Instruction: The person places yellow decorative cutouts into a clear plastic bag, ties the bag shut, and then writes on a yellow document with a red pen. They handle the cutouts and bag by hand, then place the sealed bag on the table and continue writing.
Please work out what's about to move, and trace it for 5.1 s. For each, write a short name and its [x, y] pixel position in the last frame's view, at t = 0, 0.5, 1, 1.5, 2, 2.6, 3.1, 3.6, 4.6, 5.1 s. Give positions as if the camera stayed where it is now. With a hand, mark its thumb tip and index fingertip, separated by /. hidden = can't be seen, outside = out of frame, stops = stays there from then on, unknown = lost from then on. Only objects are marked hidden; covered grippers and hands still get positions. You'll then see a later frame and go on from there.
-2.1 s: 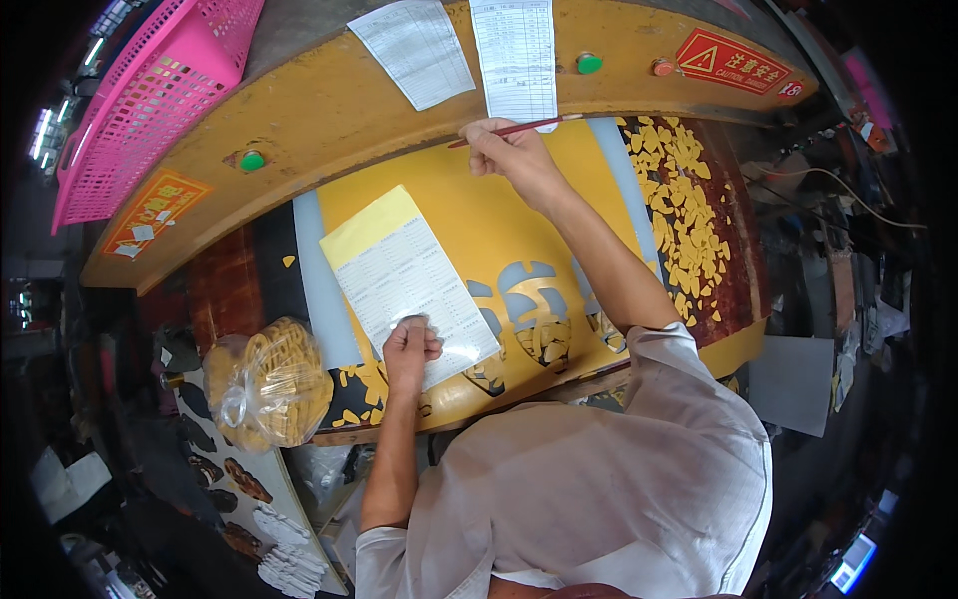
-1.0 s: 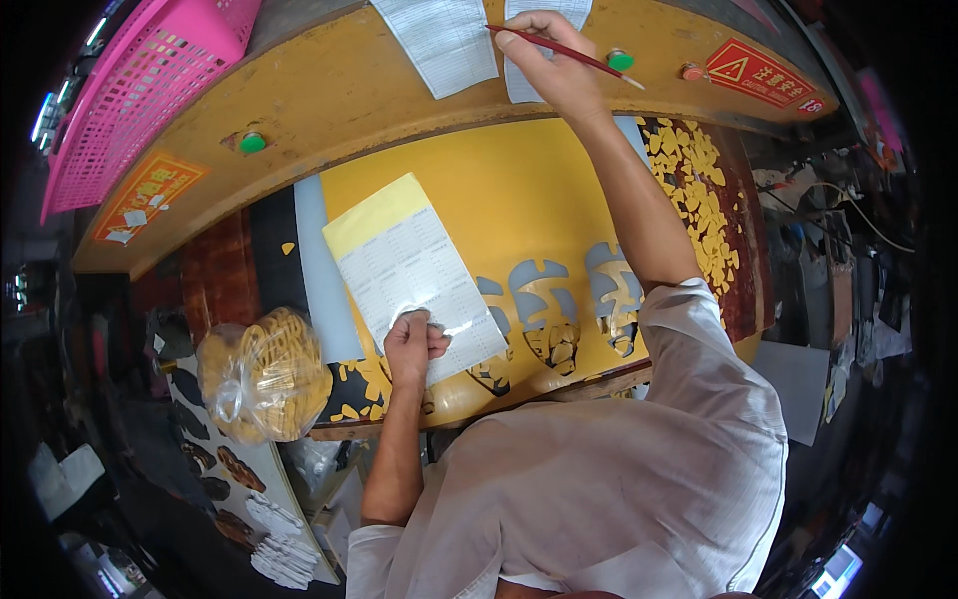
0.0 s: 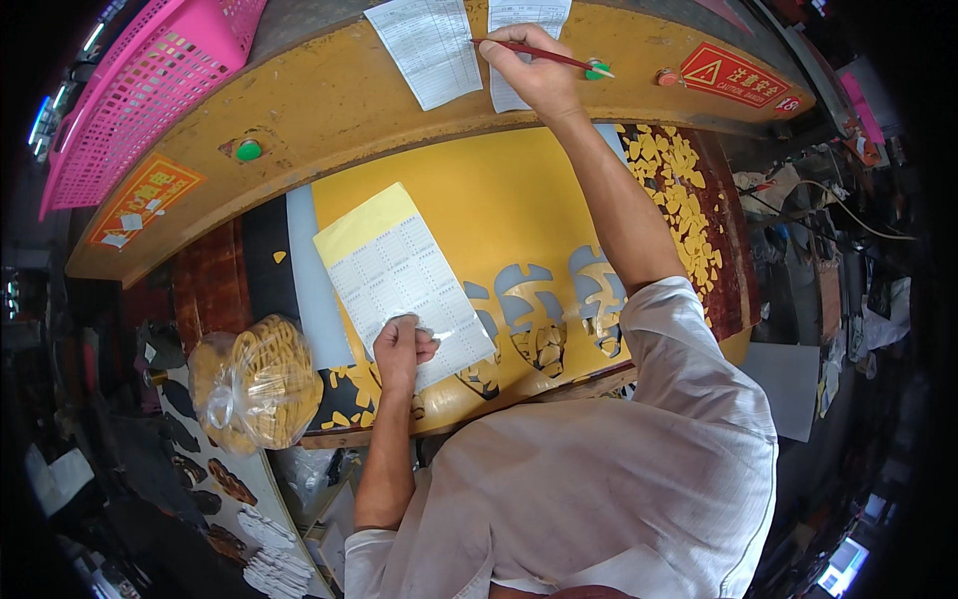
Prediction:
red pen: [542, 54] [543, 53] [531, 63] [535, 60] [559, 140] [546, 214] [587, 169] [602, 80] [592, 85] [613, 105]
yellow-backed label sheet: [404, 286] [404, 286] [403, 285] [403, 286] [403, 286] [404, 286] [427, 301] stops
left hand: [410, 319]/[420, 321] [410, 318]/[420, 322] [410, 318]/[420, 321] [410, 318]/[419, 321] [410, 318]/[418, 320] [443, 326]/[435, 318] [339, 410]/[359, 350] [527, 64]/[531, 88] [520, 43]/[515, 72] [519, 45]/[515, 70]
right hand: [483, 49]/[489, 40] [486, 50]/[489, 45] [481, 60]/[483, 51] [482, 57]/[486, 48] [512, 133]/[513, 127] [508, 210]/[506, 208] [541, 155]/[539, 151] [562, 63]/[565, 57] [554, 67]/[558, 60] [571, 93]/[574, 91]

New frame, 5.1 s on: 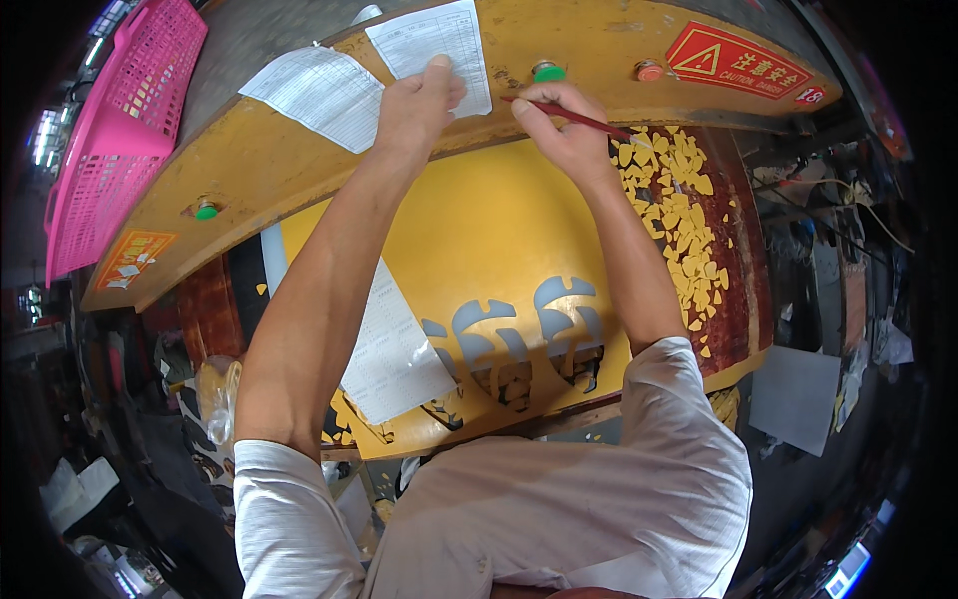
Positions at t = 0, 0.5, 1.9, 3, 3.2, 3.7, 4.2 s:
red pen: [572, 117] [538, 256] [355, 293] [353, 289] stops
yellow-backed label sheet: [389, 344] [365, 333] [372, 323] stops
white printed paper slip: [434, 52] [446, 89] stops
left hand: [448, 59]/[458, 84] [353, 259]/[361, 265] [353, 336]/[336, 312] stops
right hand: [516, 108]/[523, 104] [493, 253]/[493, 246] [330, 301]/[333, 295] stops

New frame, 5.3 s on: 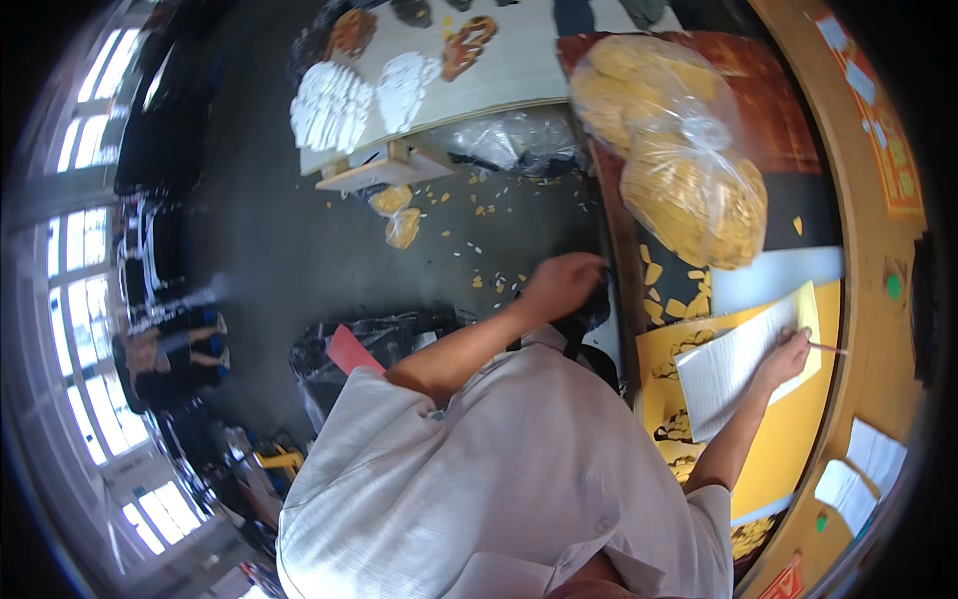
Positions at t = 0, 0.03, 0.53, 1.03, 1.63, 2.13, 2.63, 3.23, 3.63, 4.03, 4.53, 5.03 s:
red pen: [817, 346] [818, 344] [838, 374] [722, 247] [536, 165] [373, 182] [382, 196] [415, 192] [427, 209] [440, 224] [433, 222] [441, 226]
wooden drawer: [382, 169] [382, 169] [382, 169] [378, 180] [387, 205] [378, 211] stops
filled-in yellow label sheet: hidden hidden hidden hidden [374, 176] [374, 176] [389, 179] [386, 176] [384, 174] [385, 187] [389, 202] [373, 207]
left hand: [594, 270]/[604, 259] [568, 267]/[576, 257] [394, 190]/[408, 201] [401, 181]/[406, 184] [411, 235]/[418, 240] [405, 236]/[417, 237] [404, 237]/[418, 246] [370, 183]/[376, 185] [373, 171]/[375, 176] [371, 202]/[374, 206] [377, 229]/[384, 231] [381, 183]/[372, 173]
right hand: [808, 331]/[790, 333] [808, 329]/[791, 331] [827, 362]/[815, 361] [701, 259]/[683, 270] [521, 194]/[528, 202] [383, 183]/[381, 173] [392, 194]/[393, 186] [412, 199]/[417, 193] [422, 217]/[429, 218] [433, 233]/[440, 235] [426, 230]/[435, 235] [435, 236]/[442, 239]

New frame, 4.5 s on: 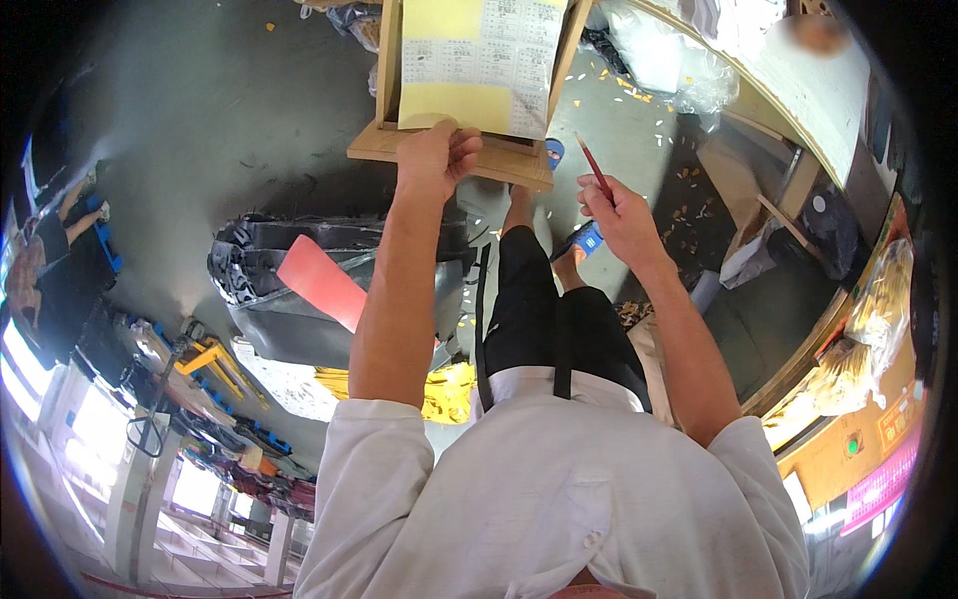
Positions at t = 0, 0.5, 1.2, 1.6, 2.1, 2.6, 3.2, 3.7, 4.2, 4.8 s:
red pen: [596, 171] [598, 177] [609, 226] [596, 244] [646, 266] [681, 315] [698, 334] [718, 391] [732, 464] [792, 421]
wooden drawer: [467, 90] [467, 90] [467, 90] [469, 85] [469, 64] [469, 64] outside [504, 3] stops
left hand: [451, 121]/[462, 126] [515, 46]/[500, 16] [447, 195]/[460, 201] [460, 156]/[474, 156] [459, 147]/[469, 143] [454, 144]/[469, 136] [500, 2]/outside [707, 257]/[699, 245] [775, 429]/[784, 423] [781, 414]/[794, 410]
right hand: [588, 186]/[582, 185] [588, 195]/[582, 190] [603, 245]/[602, 231] [593, 261]/[594, 258] [638, 284]/[637, 286] [666, 328]/[655, 334] [682, 340]/[670, 343] [713, 406]/[695, 389] [747, 456]/[742, 441] [803, 409]/[801, 406]

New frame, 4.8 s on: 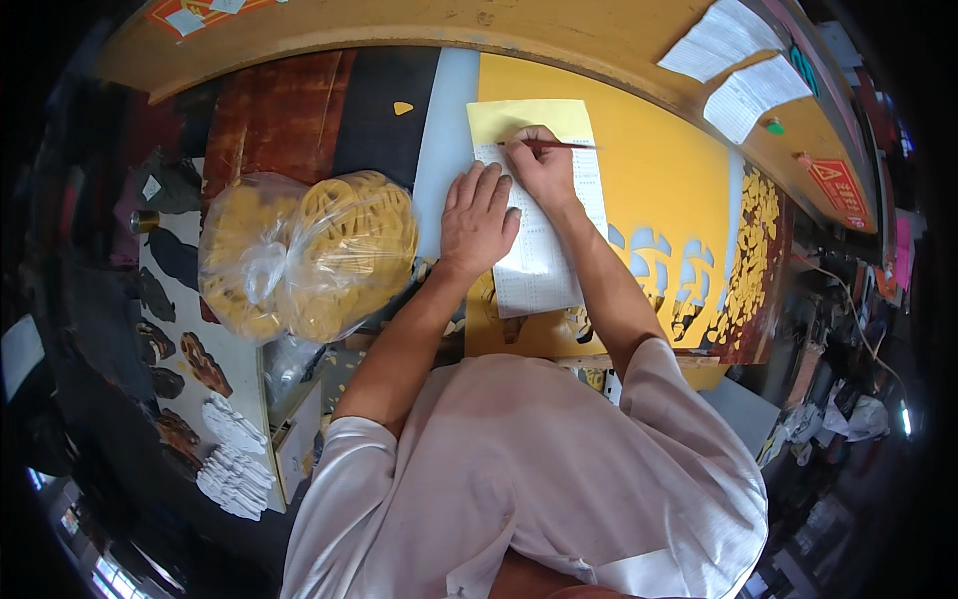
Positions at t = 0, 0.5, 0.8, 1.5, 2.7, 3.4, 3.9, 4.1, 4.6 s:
red pen: [546, 144] [544, 150] [542, 148] [545, 148] [550, 160] [521, 163] stops
right hand: [509, 143]/[511, 143] [505, 149]/[509, 152] [504, 150]/[508, 152] [508, 150]/[511, 152] [512, 153]/[512, 152] [499, 162]/[500, 160] [495, 162]/[498, 159] [494, 162]/[497, 158] [509, 145]/[504, 137]

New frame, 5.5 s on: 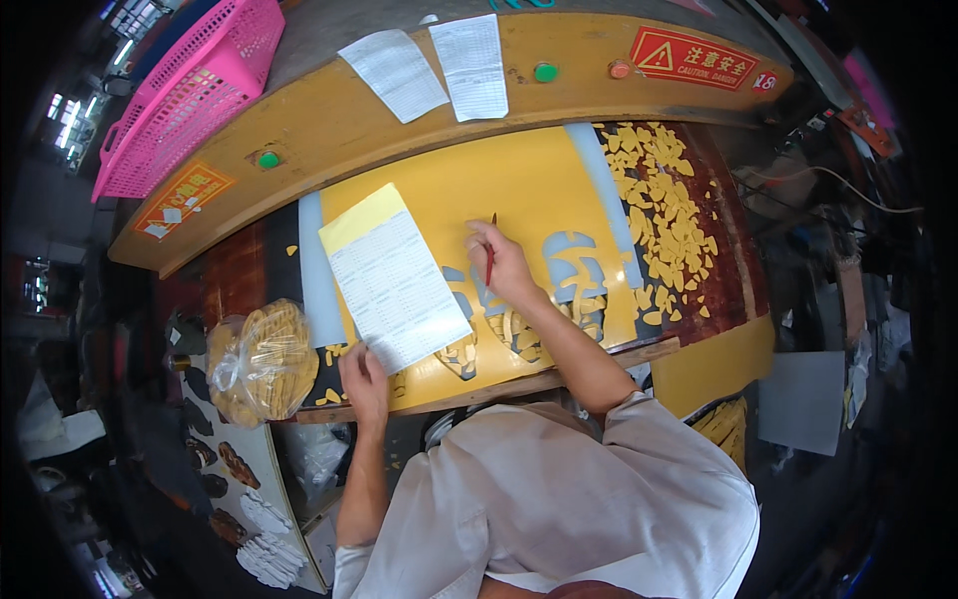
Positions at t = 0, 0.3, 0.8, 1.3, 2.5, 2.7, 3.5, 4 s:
red pen: [489, 255] [490, 267] [490, 268] [490, 268] [504, 263] [506, 262] [305, 107] [183, 73]
left hand: [369, 354]/[363, 344] [371, 375]/[370, 376] [373, 371]/[372, 372] [376, 371]/[374, 371] [356, 353]/[355, 349] [231, 279]/[227, 270] [158, 168]/[145, 163] [164, 164]/[150, 162]
right hand: [471, 247]/[469, 225] [479, 262]/[474, 248] [477, 263]/[474, 250] [478, 263]/[474, 250] [486, 253]/[484, 244] [492, 252]/[487, 246] [280, 75]/[284, 36] [175, 67]/[178, 52]

